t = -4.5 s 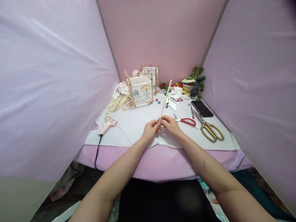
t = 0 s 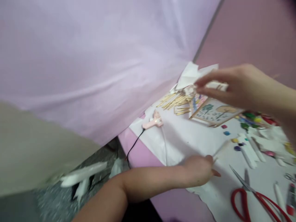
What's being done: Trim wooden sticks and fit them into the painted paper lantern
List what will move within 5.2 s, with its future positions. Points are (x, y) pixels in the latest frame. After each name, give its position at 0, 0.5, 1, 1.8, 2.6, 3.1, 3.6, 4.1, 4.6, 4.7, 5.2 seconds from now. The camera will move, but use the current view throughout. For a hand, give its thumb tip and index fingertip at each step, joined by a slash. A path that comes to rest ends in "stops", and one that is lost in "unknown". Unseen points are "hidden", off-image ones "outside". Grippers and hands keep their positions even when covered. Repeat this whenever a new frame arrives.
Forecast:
long thin wooden stick: (219, 153) (221, 164) (221, 164) (221, 164) (221, 164) (229, 165) (262, 175) (258, 170) (244, 165) (235, 160) (221, 146)
red-handled scissors: (251, 194) (251, 194) (251, 194) (251, 194) (251, 194) (251, 194) (251, 194) (251, 194) (251, 194) (251, 194) (255, 186)
crumpled white tissue: (118, 167) (118, 167) (121, 172) (238, 15) (218, 63) stops
left hand: (220, 175)/(212, 167) outside (120, 173)/(120, 175) (195, 153)/(203, 143) (208, 169)/(213, 167) (213, 166)/(210, 169) (226, 176)/(222, 177) (229, 180)/(224, 181) (228, 183)/(228, 183) (226, 178)/(226, 178) (220, 166)/(219, 165)
right hand: (199, 90)/(195, 86) (169, 205)/(161, 201) (150, 212)/(146, 210) (220, 38)/(226, 20) (272, 157)/(266, 151) (257, 178)/(247, 169) (240, 179)/(236, 175) (245, 183)/(238, 179) (244, 183)/(237, 181) (256, 185)/(248, 184) (255, 194)/(257, 198)

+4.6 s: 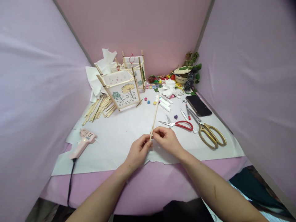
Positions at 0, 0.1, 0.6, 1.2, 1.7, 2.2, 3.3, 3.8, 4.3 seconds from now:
long thin wooden stick: (154, 120) (150, 121) (139, 119) (143, 116) (143, 117) (143, 118) (144, 118) stops
red-handled scissors: (176, 126) (176, 126) (177, 123) (163, 130) (162, 133) stops
left hand: (151, 141)/(153, 140) (148, 138)/(151, 137) (141, 134)/(143, 133) (141, 134)/(144, 137) (143, 135)/(145, 140) (143, 135)/(144, 141) (144, 136)/(144, 144) stops
right hand: (155, 132)/(154, 134) (162, 127)/(162, 129) (172, 130)/(174, 131) (153, 131)/(151, 137) (150, 134)/(148, 141) (150, 135)/(148, 141) stops

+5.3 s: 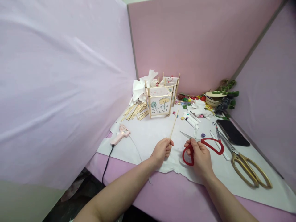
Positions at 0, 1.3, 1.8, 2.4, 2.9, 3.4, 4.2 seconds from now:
long thin wooden stick: (173, 128) (188, 150) (189, 156) (186, 156) (185, 152) (187, 151) (183, 151)
red-handled scissors: (198, 144) (196, 149) (195, 158) (194, 151) (195, 149) (196, 148) (194, 146)
left hand: (170, 140)/(172, 145) (185, 159)/(185, 166) (188, 162)/(183, 170) (187, 159)/(182, 165) (181, 149)/(179, 157) (184, 154)/(185, 153) (185, 151)/(185, 155)
right hand: (192, 139)/(188, 143) (192, 141)/(189, 144) (191, 144)/(189, 147) (188, 145)/(192, 154) (189, 142)/(191, 147) (189, 141)/(193, 149) (187, 142)/(184, 144)

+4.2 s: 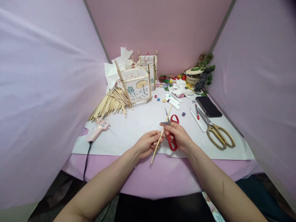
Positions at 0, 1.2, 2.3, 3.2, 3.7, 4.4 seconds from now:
long thin wooden stick: (161, 134) (165, 141) (163, 143) (162, 145) stops
red-handled scissors: (171, 128) (177, 125) (173, 127) (171, 127) stops
left hand: (162, 134)/(164, 137) (165, 141)/(168, 144) (163, 135)/(165, 137) (164, 139)/(163, 140) stops
right hand: (164, 125)/(163, 127) (170, 121)/(169, 122) (166, 124)/(167, 127) (164, 125)/(166, 129) stops

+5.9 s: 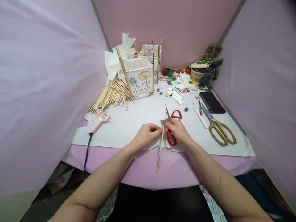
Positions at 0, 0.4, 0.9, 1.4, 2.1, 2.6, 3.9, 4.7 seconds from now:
right hand: (163, 123)/(167, 128) (164, 122)/(167, 127) (162, 124)/(167, 129) (164, 122)/(167, 127) (163, 122)/(167, 128) (166, 120)/(169, 125) stops

